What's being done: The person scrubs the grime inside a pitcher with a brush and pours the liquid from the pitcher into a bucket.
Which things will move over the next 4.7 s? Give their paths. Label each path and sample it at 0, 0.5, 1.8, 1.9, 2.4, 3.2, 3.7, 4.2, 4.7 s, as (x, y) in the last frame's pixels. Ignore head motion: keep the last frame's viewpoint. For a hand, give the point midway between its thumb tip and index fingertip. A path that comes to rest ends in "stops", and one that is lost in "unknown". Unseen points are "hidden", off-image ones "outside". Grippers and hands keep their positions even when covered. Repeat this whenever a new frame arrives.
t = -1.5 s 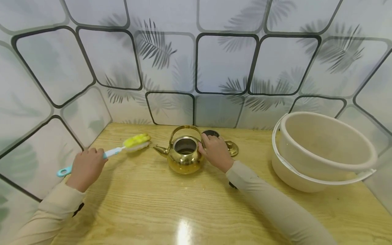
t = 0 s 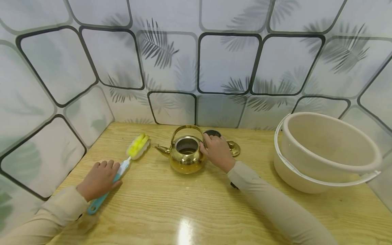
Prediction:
left hand: (119, 176) (121, 173) (157, 148) (160, 149) (169, 149) (176, 154) (176, 156) (177, 155) (180, 156)
right hand: (203, 141) (203, 142) (202, 141) (202, 142) (204, 149) (201, 153) stops

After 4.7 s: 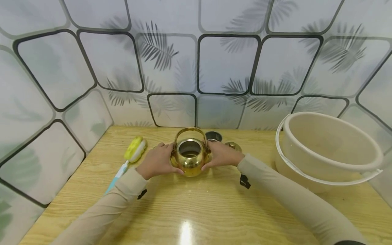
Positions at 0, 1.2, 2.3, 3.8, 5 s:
gold metal pitcher: (189, 158) (186, 134) (229, 99) (323, 109) (332, 118)
left hand: (181, 158) (175, 133) (214, 103) (302, 110) (308, 117)
right hand: (201, 154) (198, 132) (245, 97) (339, 111) (345, 124)

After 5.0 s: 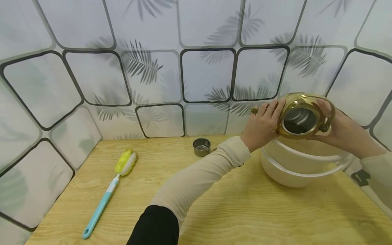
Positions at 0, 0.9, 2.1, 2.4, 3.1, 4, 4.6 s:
gold metal pitcher: (300, 116) (305, 111) (308, 107) (309, 107) (311, 106) (313, 102) (314, 102)
left hand: (281, 117) (285, 116) (291, 109) (291, 108) (291, 107) stops
right hand: (312, 120) (314, 117) (322, 115) (322, 115) (325, 115) (330, 106) (334, 97)

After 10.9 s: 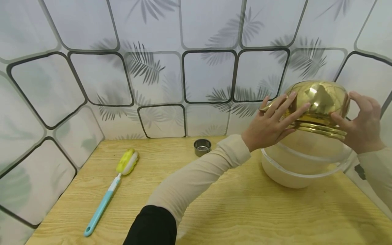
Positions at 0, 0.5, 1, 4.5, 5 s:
right hand: (341, 106) (334, 115) (337, 114) unknown

